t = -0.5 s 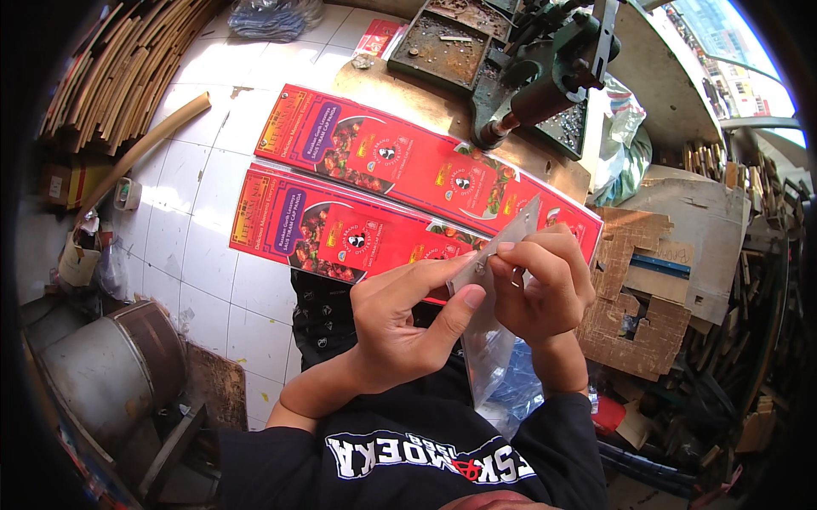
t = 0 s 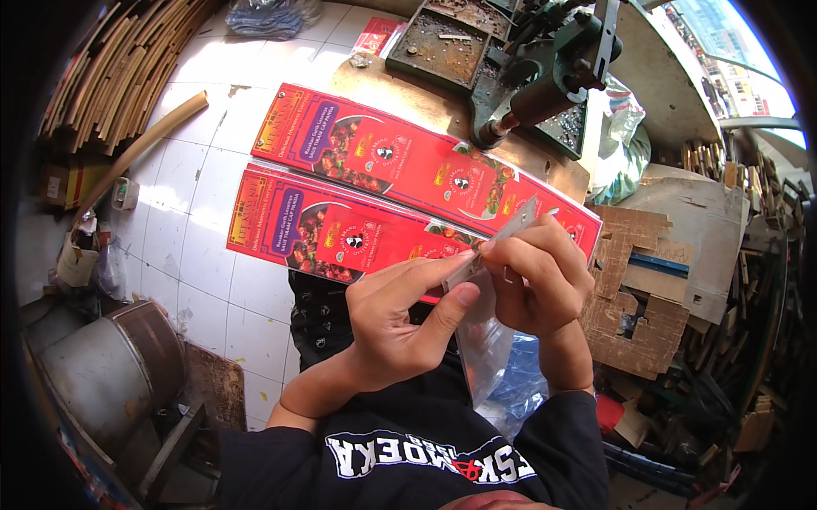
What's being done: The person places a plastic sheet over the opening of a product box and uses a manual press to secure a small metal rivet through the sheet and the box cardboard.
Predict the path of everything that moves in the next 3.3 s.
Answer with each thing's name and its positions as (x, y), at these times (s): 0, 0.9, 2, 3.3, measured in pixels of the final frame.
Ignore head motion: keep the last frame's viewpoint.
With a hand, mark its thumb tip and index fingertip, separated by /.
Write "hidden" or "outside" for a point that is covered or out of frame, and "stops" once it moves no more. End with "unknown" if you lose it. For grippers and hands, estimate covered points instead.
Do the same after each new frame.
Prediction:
clear plastic sheet: (485, 306) (488, 299) (490, 297) (522, 291)
left hand: (471, 290)/(465, 254) (472, 285)/(468, 247) (473, 289)/(471, 239) (498, 295)/(517, 257)
right hand: (487, 256)/(490, 246) (485, 250)/(490, 241) (491, 252)/(498, 242) (525, 252)/(540, 248)

